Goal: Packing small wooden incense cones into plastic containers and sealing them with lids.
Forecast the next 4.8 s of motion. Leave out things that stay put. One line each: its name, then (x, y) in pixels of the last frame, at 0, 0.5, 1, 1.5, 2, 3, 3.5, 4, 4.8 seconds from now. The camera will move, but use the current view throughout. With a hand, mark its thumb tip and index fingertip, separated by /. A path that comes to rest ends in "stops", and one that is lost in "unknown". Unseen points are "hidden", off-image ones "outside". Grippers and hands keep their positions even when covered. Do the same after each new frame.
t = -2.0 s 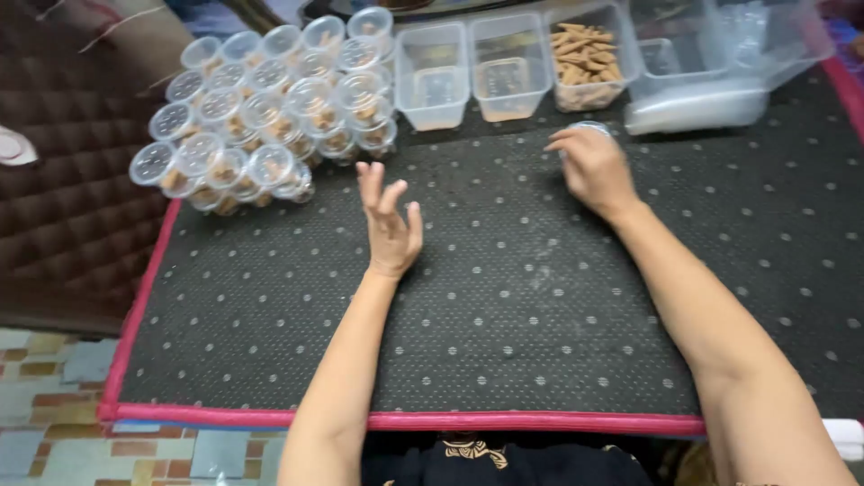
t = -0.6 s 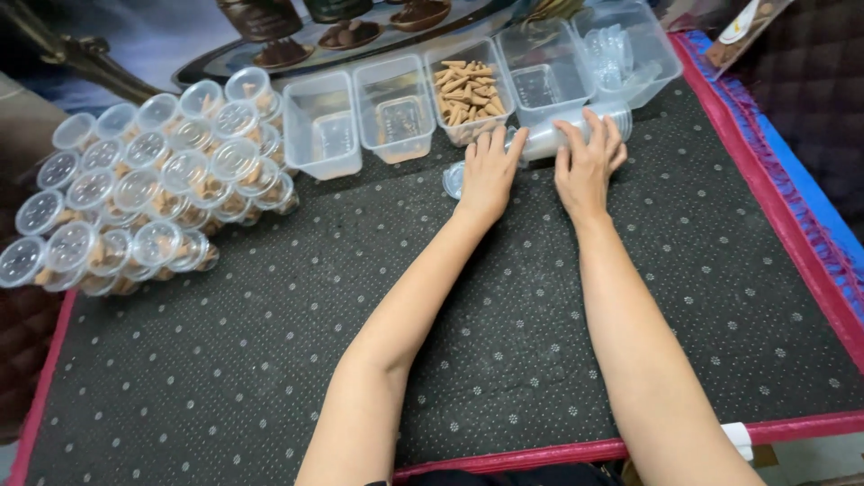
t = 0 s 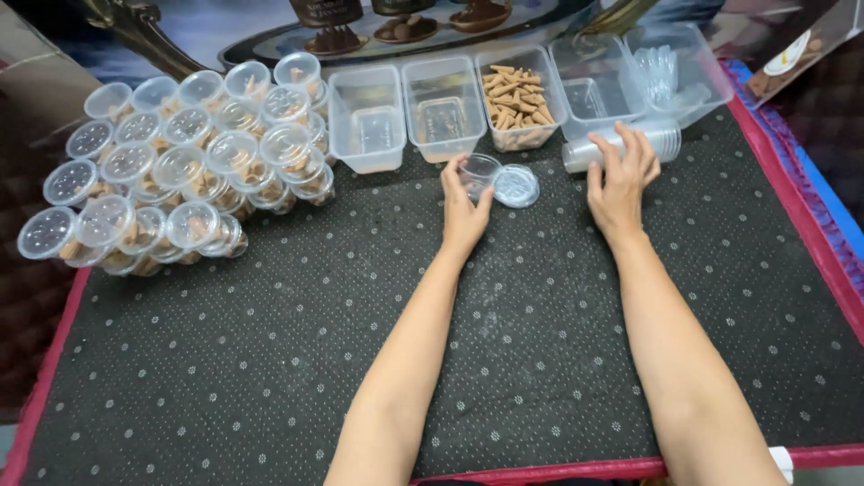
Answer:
brown incense cone: hidden hidden hidden hidden (482, 161) (484, 184) stops
right hand: (596, 162)/(590, 140) (524, 108)/(525, 117) (508, 105)/(510, 107) (508, 107)/(513, 117) (499, 161)/(492, 160) (535, 96)/(542, 107) (494, 120)/(498, 135) (488, 123)/(502, 136) (501, 127)/(499, 130)

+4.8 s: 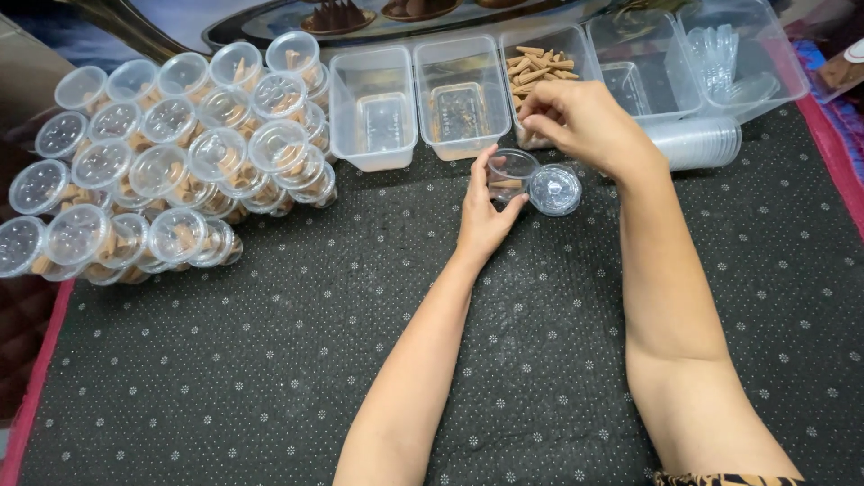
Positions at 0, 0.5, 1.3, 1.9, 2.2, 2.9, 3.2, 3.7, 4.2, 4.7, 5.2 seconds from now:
brown incense cone: (522, 117) (509, 152) (507, 189) (499, 187) (504, 185) (508, 187) (505, 185) hidden hidden hidden hidden
brown incense cone: hidden hidden hidden hidden hidden hidden (537, 103) (511, 173) (508, 181) stops
right hand: (529, 125)/(526, 128) (509, 149)/(516, 159) (523, 110)/(520, 113) (522, 109)/(527, 122) (525, 107)/(530, 125) (531, 112)/(539, 127) (542, 112)/(536, 86) (518, 175)/(518, 175) (559, 104)/(554, 110) (526, 120)/(530, 136) (521, 126)/(530, 129)

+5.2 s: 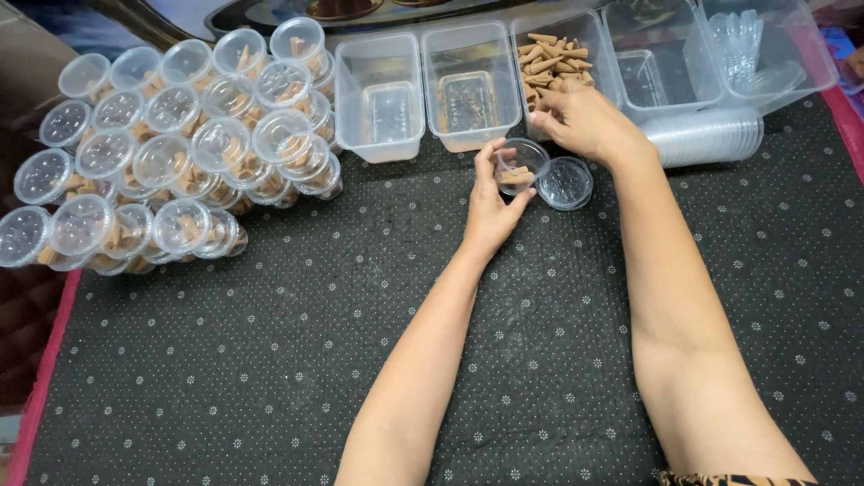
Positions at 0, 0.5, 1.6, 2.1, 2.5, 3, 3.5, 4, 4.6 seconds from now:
clear plastic cup: (518, 166) (514, 163) (507, 164) (535, 239) (520, 276) (501, 264) (505, 260) (514, 265) (500, 280)
round clear plastic lid: (564, 182) (564, 182) (564, 182) (566, 203) (533, 258) (507, 261) (518, 243) (516, 258) (500, 274)
brown incense cone: hidden (524, 123) (509, 160) (538, 240) hidden hidden hidden hidden hidden
left hand: (532, 192)/(505, 142) (531, 186)/(495, 140) (531, 186)/(483, 139) (547, 268)/(521, 202) (535, 304)/(486, 228) (525, 284)/(492, 228) (522, 282)/(496, 231) (515, 281)/(496, 240) (475, 258)/(495, 255)
right hand: (530, 116)/(540, 119) (525, 124)/(524, 120) (587, 165)/(588, 160) (606, 169)/(596, 158) (521, 239)/(515, 240) (505, 279)/(505, 273) (533, 239)/(518, 218) (521, 249)/(513, 230) (509, 255)/(508, 241)

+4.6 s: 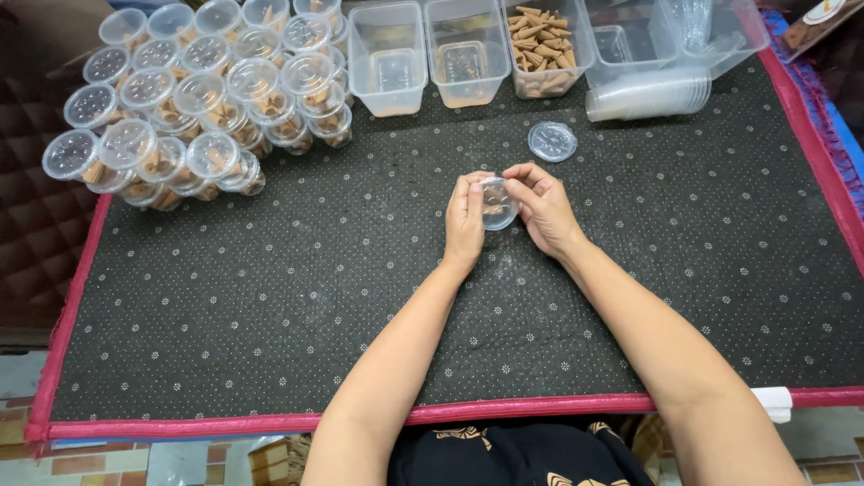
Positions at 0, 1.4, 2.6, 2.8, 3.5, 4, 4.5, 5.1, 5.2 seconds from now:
clear plastic cup: (495, 205) (493, 195) (493, 199) (501, 187) (495, 192) (496, 189) (501, 187) (503, 197) (504, 197)
round clear plastic lid: (495, 203) (493, 191) (493, 197) (502, 184) (495, 188) (496, 185) (501, 184) (503, 194) (504, 194)
left hand: (474, 183)/(491, 184) (465, 181)/(480, 166) (472, 181)/(478, 164) (492, 188)/(479, 175) (467, 180)/(482, 165) (473, 182)/(481, 164) (481, 182)/(484, 166) (479, 182)/(490, 171) (479, 184)/(476, 162)
right hand: (503, 180)/(502, 172) (508, 179)/(496, 154) (506, 182)/(488, 163) (520, 170)/(506, 146) (510, 178)/(497, 156) (522, 172)/(505, 157) (522, 171)/(508, 157) (518, 172)/(504, 162) (515, 172)/(505, 154)

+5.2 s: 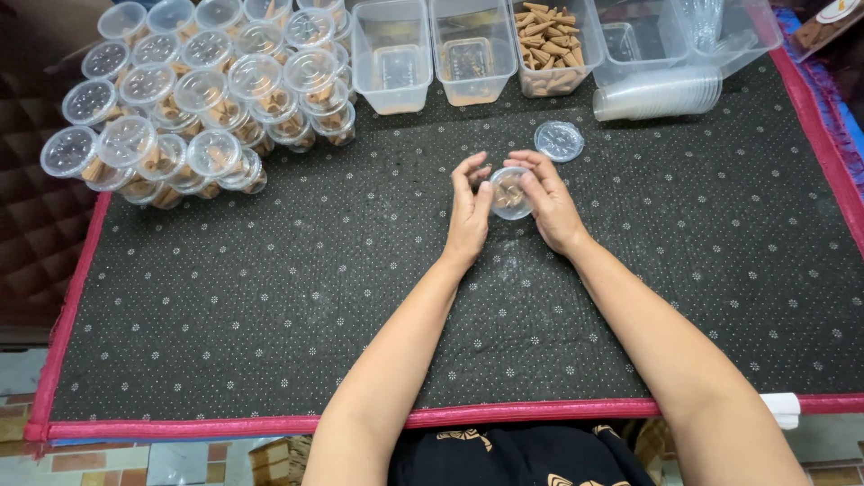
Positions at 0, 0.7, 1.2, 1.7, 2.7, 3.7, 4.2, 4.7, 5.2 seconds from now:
clear plastic cup: (510, 196) (522, 188) (520, 192) (520, 193) (523, 193) (520, 195) (518, 194) (488, 183) (413, 184)
round clear plastic lid: (510, 193) (522, 185) (522, 189) (520, 190) (523, 190) (519, 192) (518, 192) (488, 179) (413, 180)
left hand: (485, 182)/(482, 160) (516, 197)/(491, 161) (516, 197)/(493, 158) (514, 194)/(497, 162) (520, 198)/(499, 172) (507, 191)/(500, 175) (503, 188)/(495, 170) (461, 175)/(456, 169) (378, 190)/(392, 177)
right hand: (522, 171)/(512, 152) (524, 169)/(523, 155) (525, 169)/(518, 161) (529, 168)/(519, 159) (531, 168)/(525, 161) (527, 169)/(524, 164) (528, 169)/(522, 161) (503, 188)/(506, 167) (428, 181)/(426, 170)

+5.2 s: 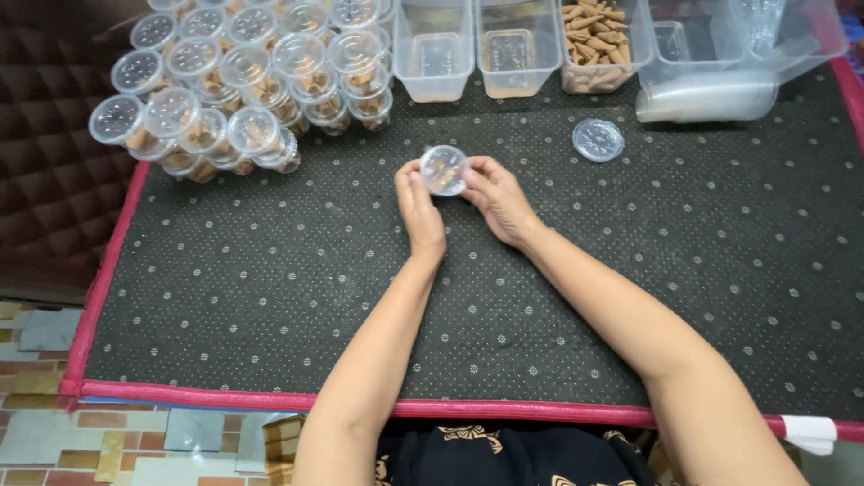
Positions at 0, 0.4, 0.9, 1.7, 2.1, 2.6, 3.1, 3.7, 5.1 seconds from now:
clear plastic cup: (444, 174) (351, 163) (332, 160) (317, 151) stops
round clear plastic lid: (444, 170) (350, 159) (329, 154) (315, 145) stops
clear plastic cup: hidden hidden hidden hidden hidden hidden hidden (660, 108) (561, 109)
left hand: (409, 177)/(424, 165) (319, 171)/(329, 156) (311, 177)/(298, 167) (312, 174)/(300, 169) (310, 173)/(298, 168) (322, 175)/(299, 169) (490, 190)/(488, 163) (659, 140)/(674, 88) (583, 125)/(552, 88)
right hand: (460, 171)/(459, 160) (369, 145)/(359, 144) (356, 150)/(348, 135) (346, 155)/(334, 142) (347, 157)/(335, 145) (365, 167)/(347, 155) (695, 115)/(678, 101) (698, 111)/(694, 91) (679, 112)/(670, 89)

